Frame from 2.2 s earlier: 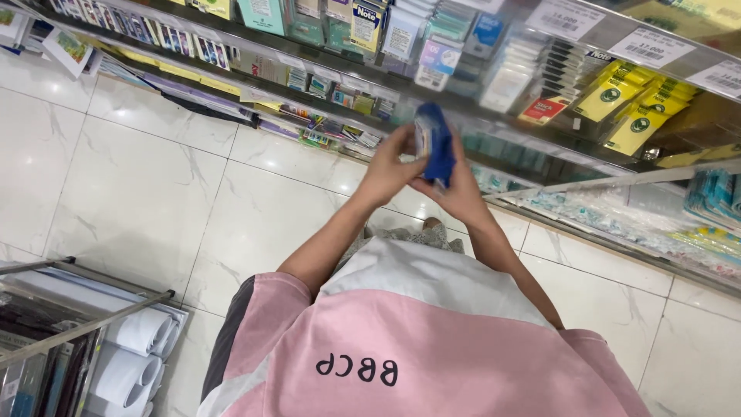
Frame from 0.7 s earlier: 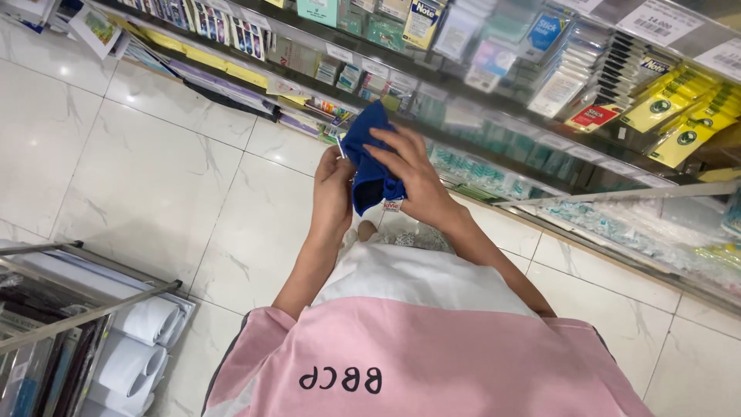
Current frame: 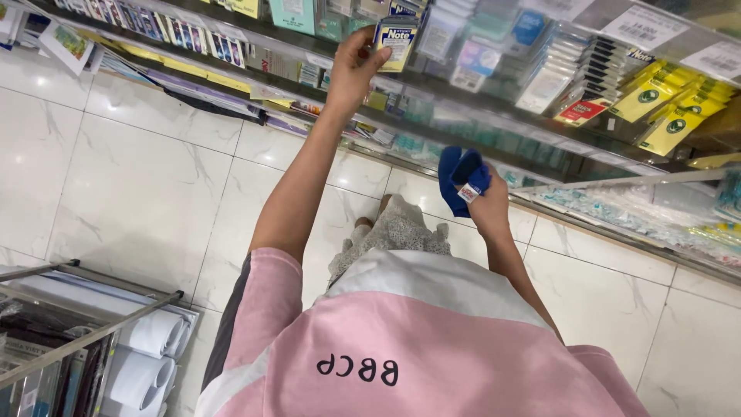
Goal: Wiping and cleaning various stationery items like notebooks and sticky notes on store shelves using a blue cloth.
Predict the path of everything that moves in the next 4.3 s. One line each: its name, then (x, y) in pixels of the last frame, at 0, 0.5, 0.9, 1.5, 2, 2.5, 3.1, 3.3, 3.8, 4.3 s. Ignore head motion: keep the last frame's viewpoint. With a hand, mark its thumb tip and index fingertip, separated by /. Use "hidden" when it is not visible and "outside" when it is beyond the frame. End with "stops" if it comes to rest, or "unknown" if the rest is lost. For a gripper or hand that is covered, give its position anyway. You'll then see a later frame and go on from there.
blue cloth: (461, 177) (470, 156) (461, 146) (463, 139) (441, 135) (359, 94) (319, 121) (332, 96) (335, 126) (366, 139)
mint green sticky note pack: (293, 12) (293, 12) (293, 12) outside outside (332, 101) (254, 74) (279, 92) (289, 89) outside
left hand: (387, 47)/(381, 27) (397, 41)/(390, 21) (394, 48)/(383, 22) (327, 12)/outside (317, 1)/outside (333, 99)/(316, 89) (238, 92)/(238, 79) (246, 100)/(249, 79) (268, 98)/(266, 81) (280, 4)/outside
right hand: (456, 183)/(468, 160) (461, 158)/(469, 151) (454, 151)/(460, 140) (456, 139)/(461, 133) (435, 134)/(441, 128) (349, 123)/(359, 78) (317, 133)/(318, 111) (325, 115)/(328, 90) (320, 134)/(333, 116) (357, 140)/(367, 130)

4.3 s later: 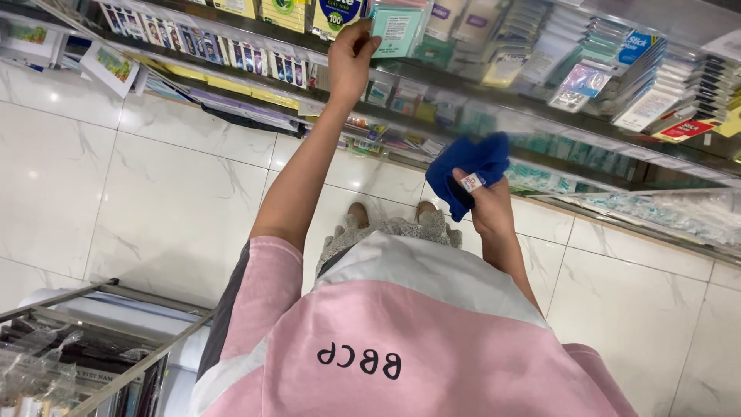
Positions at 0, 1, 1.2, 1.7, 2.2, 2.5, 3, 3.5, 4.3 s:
blue cloth: (467, 169) (461, 169) (457, 175) (450, 174) (451, 155) (418, 101) (387, 145) (449, 123) (444, 140)
navy and yellow Note 100 pack: (337, 14) (340, 7) (339, 7) (338, 9) (329, 43) (371, 99) (340, 110) (392, 135) (327, 53)
left hand: (376, 39)/(373, 22) (359, 34)/(309, 3) (357, 33)/(311, 5) (349, 26)/(308, 5) (314, 51)/(308, 40) (355, 109)/(345, 88) (328, 125)/(321, 110) (376, 148)/(372, 127) (311, 68)/(301, 48)
right hand: (459, 172)/(466, 160) (453, 172)/(459, 160) (449, 176)/(454, 164) (443, 176)/(448, 163) (446, 160)/(452, 147) (392, 158)/(421, 85) (387, 168)/(382, 140) (416, 156)/(422, 120) (422, 151)/(440, 123)

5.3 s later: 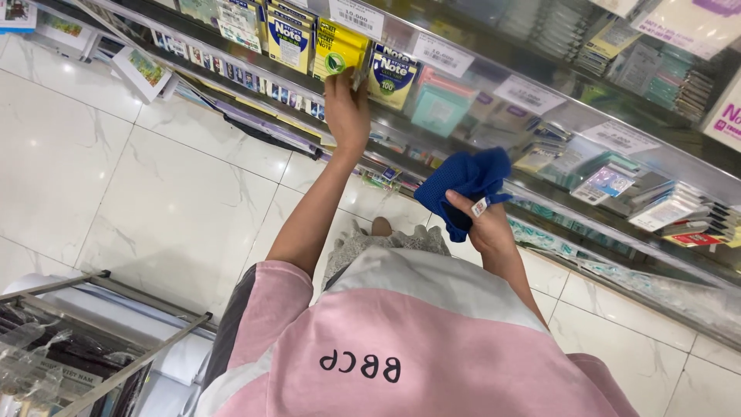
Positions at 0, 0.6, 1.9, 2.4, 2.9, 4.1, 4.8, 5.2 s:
blue cloth: (464, 186) (456, 177) (377, 101) (362, 143) (427, 168) (405, 169) (349, 136) (279, 132)
bright yellow pocket note pack: (336, 60) (340, 58) (254, 100) (314, 130) (332, 61) stops
blue and yellow Note pack with white label: (288, 42) (288, 42) (288, 42) (288, 42) (288, 42) (289, 39) (314, 120) (310, 124)
left hand: (364, 81)/(350, 66) (361, 76)/(307, 46) (237, 122)/(235, 94) (295, 135)/(286, 116) (317, 67)/(312, 53) (311, 56)/(256, 15) (301, 112)/(300, 93) (272, 122)/(284, 111)
right hand: (451, 194)/(465, 168) (444, 187)/(450, 163) (357, 132)/(373, 101) (325, 157)/(349, 115) (409, 171)/(434, 151) (391, 173)/(410, 154) (316, 164)/(343, 113) (295, 157)/(268, 118)

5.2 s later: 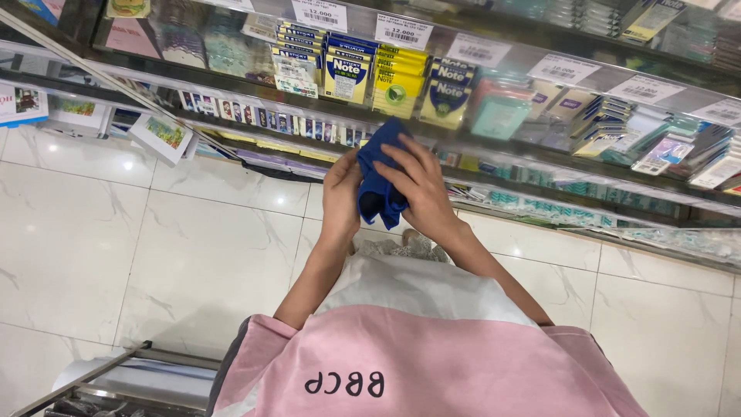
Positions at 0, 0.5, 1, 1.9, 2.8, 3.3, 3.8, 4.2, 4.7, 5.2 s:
blue cloth: (382, 171) (447, 167) (440, 173) (460, 182) (443, 176) (398, 175) (393, 157) (363, 139) (318, 76) (260, 103)
blue and yellow Note pack with white label: (396, 158) (397, 164) (383, 139) (352, 85) stops
cream sticky note pack: hidden hidden hidden hidden hidden hidden hidden hidden (208, 61) (185, 91)
left hand: (359, 163)/(368, 151) (377, 165)/(373, 147) (365, 143)/(360, 127) (334, 84)/(328, 72) (325, 77)/(260, 53) (245, 67)/(235, 43) (292, 25)/outside (270, 36)/(226, 1) (209, 67)/(238, 59) (187, 104)/(205, 93)
right hand: (396, 192)/(376, 162) (431, 182)/(433, 157) (424, 183)/(433, 164) (446, 185)/(457, 159) (432, 181)/(442, 164) (388, 180)/(398, 161) (384, 160)/(393, 143) (355, 147)/(360, 133) (302, 111)/(308, 85) (239, 128)/(250, 95)

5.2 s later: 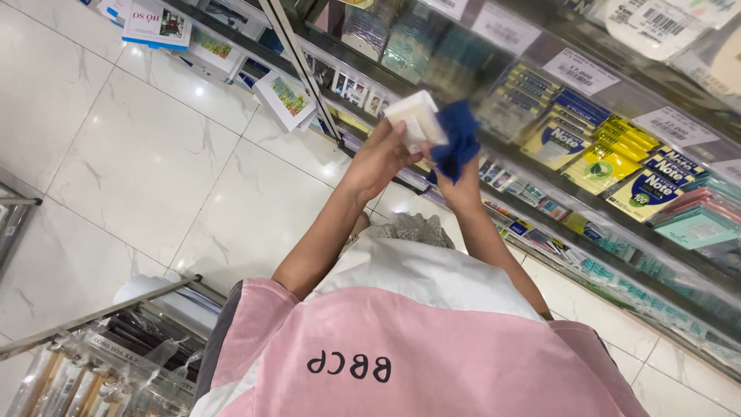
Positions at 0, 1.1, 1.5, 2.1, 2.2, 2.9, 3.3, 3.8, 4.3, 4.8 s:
blue cloth: (456, 139) (436, 189) (473, 210) (492, 208) (483, 207) (456, 202) (455, 192) (434, 133) (412, 152) (341, 171)
cream sticky note pack: (416, 120) (413, 96) (476, 53) stops
burger-print sticky note pack: hidden hidden outside outside outside outside outside (396, 145) (344, 156) hidden
left hand: (400, 125)/(409, 113) (398, 90)/(401, 85) (463, 30)/(458, 26) (417, 3)/outside outside outside (378, 28)/outside (381, 147)/(377, 138) (335, 161)/(332, 160) (340, 161)/(334, 144)
right hand: (425, 156)/(448, 128) (434, 195)/(441, 178) (468, 214)/(477, 199) (484, 209)/(492, 196) (476, 206)/(484, 195) (446, 200)/(454, 190) (450, 190)/(460, 183) (402, 160)/(412, 135) (392, 158)/(405, 138) (350, 189)/(334, 153)

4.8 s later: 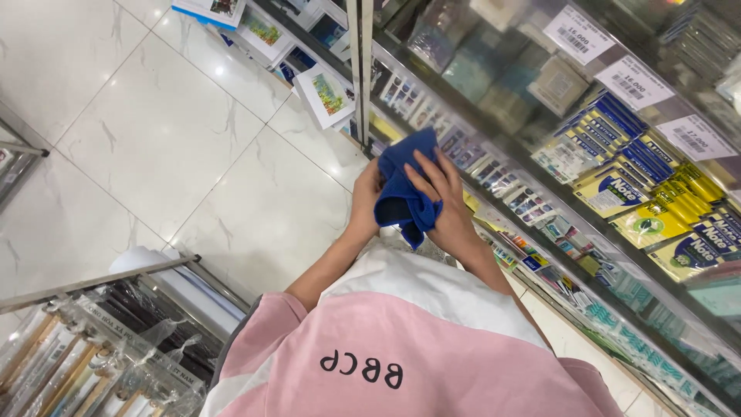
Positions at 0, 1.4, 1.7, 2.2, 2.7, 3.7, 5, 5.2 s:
blue cloth: (406, 185) (537, 224) (550, 235) (525, 211) (528, 215) (519, 218) (570, 246) (580, 251)
burger-print sticky note pack: hidden (443, 15) (441, 23) (458, 22) stops
left hand: (401, 174)/(399, 157) outside outside (515, 104)/(510, 95) outside outside unknown
right hand: (409, 204)/(407, 168) (531, 221)/(541, 212) (543, 229)/(554, 220) (518, 211)/(525, 201) (518, 215)/(522, 203) (514, 219)/(521, 202) (553, 233)/(572, 220) (558, 240)/(581, 225)

